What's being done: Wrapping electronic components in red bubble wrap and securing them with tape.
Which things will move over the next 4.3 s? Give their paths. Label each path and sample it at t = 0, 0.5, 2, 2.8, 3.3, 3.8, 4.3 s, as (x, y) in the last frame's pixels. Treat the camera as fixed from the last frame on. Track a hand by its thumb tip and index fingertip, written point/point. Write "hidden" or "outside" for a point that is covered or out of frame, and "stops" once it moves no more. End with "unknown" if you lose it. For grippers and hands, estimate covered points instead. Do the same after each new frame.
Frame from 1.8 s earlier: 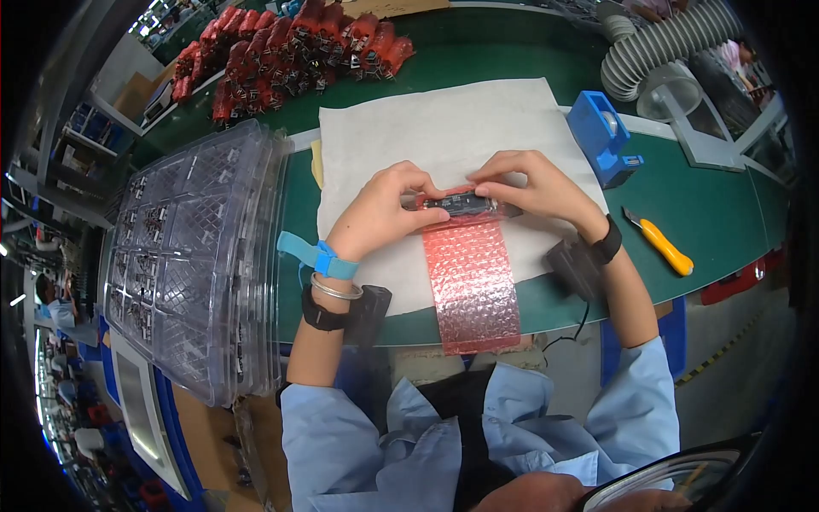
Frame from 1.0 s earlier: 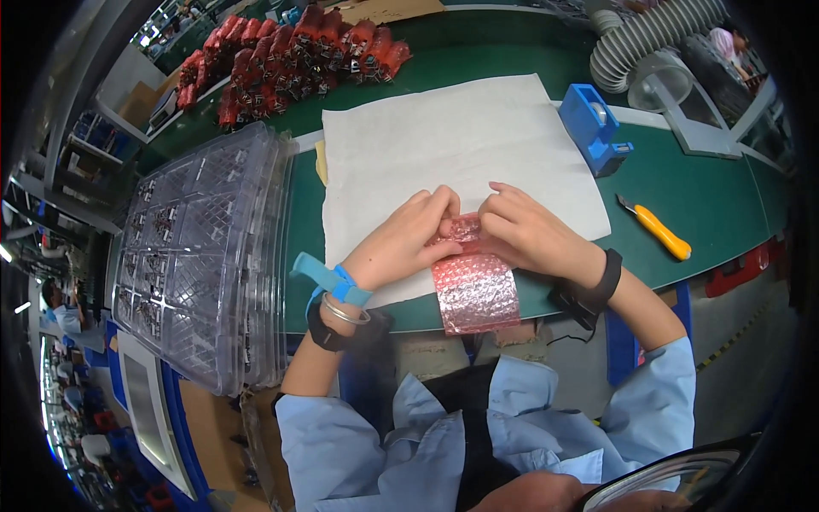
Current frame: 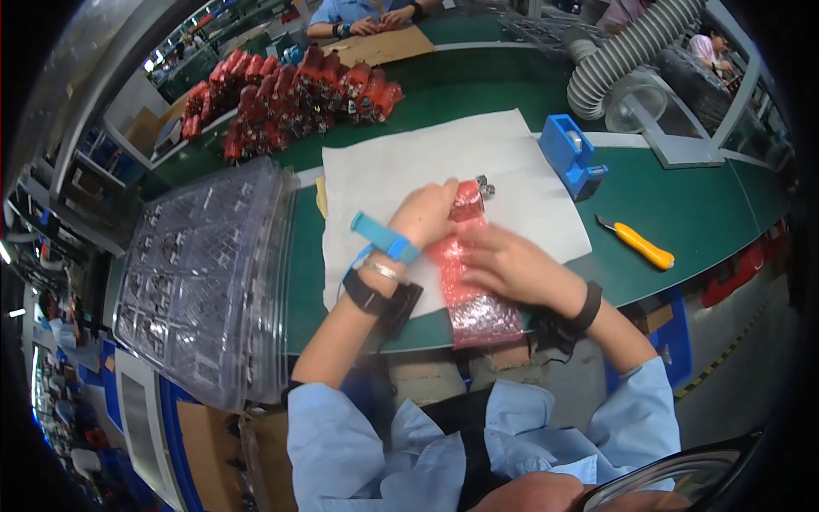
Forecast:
yellow utility knife: (640, 244) (640, 244) (467, 215) (449, 211) (520, 196) (624, 235) (622, 247)
left hand: (452, 215)/(448, 194) (455, 218)/(445, 205) (451, 265)/(468, 211) (446, 275)/(466, 211) (443, 276)/(462, 216) (456, 221)/(465, 208) (458, 221)/(469, 193)
right hand: (475, 281)/(463, 256) (462, 330)/(449, 287) (500, 225)/(504, 207) (487, 228)/(486, 208) (550, 219)/(549, 202) (637, 254)/(641, 230) (459, 297)/(446, 258)

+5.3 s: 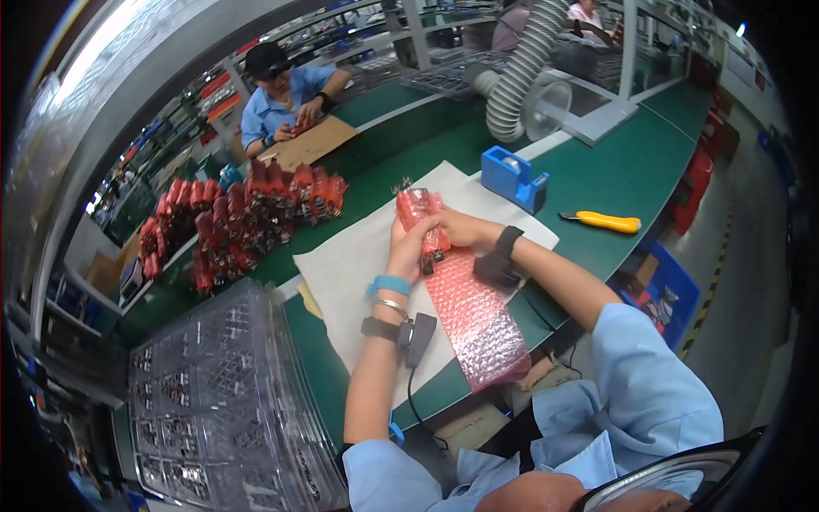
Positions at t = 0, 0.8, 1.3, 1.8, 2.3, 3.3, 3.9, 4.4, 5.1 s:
red bubble-wrapped component bundle: (421, 223) (419, 234) (416, 235) (416, 236) (419, 234) (406, 232) (411, 237) (417, 240) (412, 232)
red bubble wrap strip: (471, 314) (468, 294) stops
left hand: (436, 222)/(426, 205) (435, 222)/(429, 210) (431, 222)/(427, 212) (432, 224)/(426, 213) (434, 222)/(427, 212) (392, 224)/(415, 215) (391, 226)/(417, 221) (405, 228)/(430, 225) (413, 219)/(417, 210)
right hand: (425, 227)/(411, 212) (527, 167)/(535, 177) (554, 159)/(546, 166) (547, 193)/(545, 196) (548, 196)/(551, 203) (429, 228)/(419, 226) (427, 242)/(415, 236) (427, 235)/(414, 183) (447, 226)/(441, 214)

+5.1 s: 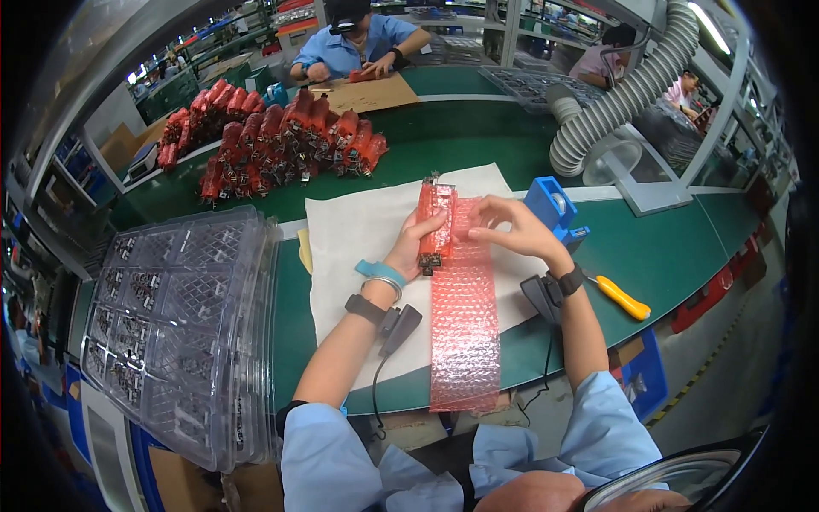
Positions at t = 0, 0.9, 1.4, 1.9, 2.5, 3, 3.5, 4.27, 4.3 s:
red bubble-wrapped component bundle: (436, 223) (444, 225) (440, 229) (441, 226) (312, 146) (260, 101) (194, 114) hidden hidden
left hand: (443, 211)/(450, 203) (450, 209)/(455, 203) (432, 200)/(454, 208) (443, 200)/(465, 212) (292, 136)/(294, 129) (279, 97)/(251, 98) (193, 106)/(198, 126) (152, 270)/(141, 281) (156, 265)/(145, 277)
right hand: (474, 232)/(473, 218) (455, 226)/(457, 235) (457, 216)/(450, 236) (467, 198)/(440, 214) (468, 296)/(468, 250) (464, 299)/(463, 252) (466, 294)/(464, 249) (456, 290)/(454, 245) unknown

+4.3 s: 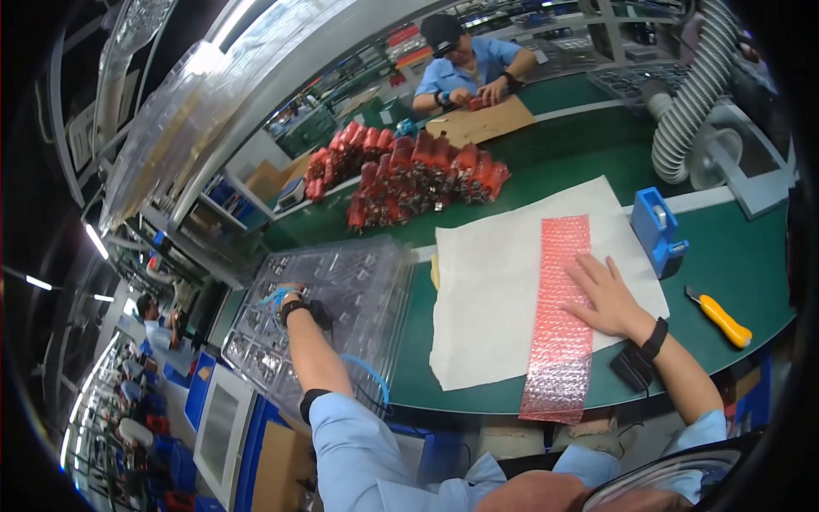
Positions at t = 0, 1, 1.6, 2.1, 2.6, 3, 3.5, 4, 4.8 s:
bunch of dark circuit boards: hidden (395, 223) (458, 278) (455, 276) (455, 277) (457, 277) (455, 280) (448, 275) (448, 275)
left hand: (296, 287)/(286, 296) (398, 232)/(394, 234) (464, 276)/(454, 274) (461, 273)/(445, 266) (464, 276)/(448, 265) (467, 270)/(451, 267) (459, 265)/(447, 265) (443, 255)/(430, 254) (239, 320)/(245, 323)

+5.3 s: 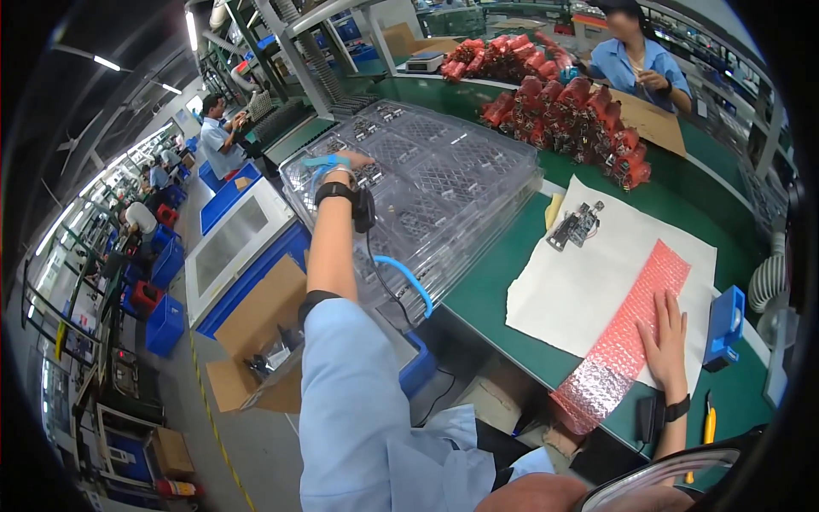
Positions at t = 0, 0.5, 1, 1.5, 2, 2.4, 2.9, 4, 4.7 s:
dark circuit boards with wires: hidden hidden (567, 181) (606, 234) stops
narrow circuit board with wire: hidden hidden hidden hidden hidden hidden (446, 92) (628, 204) (643, 216)
left hand: (367, 160)/(352, 168) (363, 146)/(355, 153) (554, 196)/(539, 177) (552, 194)/(532, 182) (339, 185)/(328, 194) (328, 193)/(313, 198) (442, 101)/(439, 107) (616, 211)/(616, 211) (630, 228)/(624, 221)

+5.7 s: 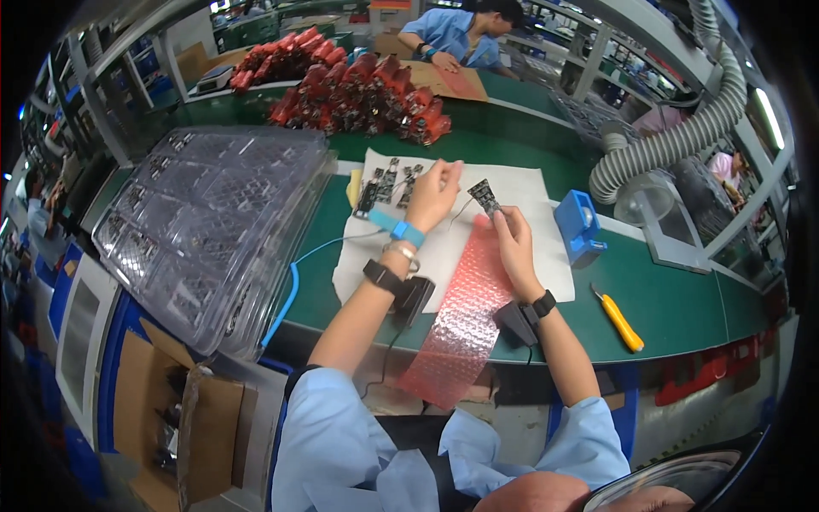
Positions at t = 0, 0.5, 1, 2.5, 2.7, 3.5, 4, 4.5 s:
red bubble wrap strip: (466, 311) (490, 297) stops
narrow circuit board with wire: (486, 200) (533, 181) (502, 223) (494, 215) (497, 215) (484, 217) (481, 218) (493, 216)
left hand: (464, 174)/(459, 182) (493, 287)/(502, 245) (500, 282)/(509, 252) (478, 249)/(475, 206) (478, 250)/(478, 207) (475, 263)/(488, 247) (472, 263)/(484, 242) (477, 272)/(481, 239)
right hand: (492, 216)/(489, 217) (540, 195)/(534, 190) (515, 219)/(513, 218) (503, 224)/(503, 208) (503, 223)/(502, 207) (492, 225)/(493, 219) (493, 229)/(494, 221) (501, 228)/(504, 219)

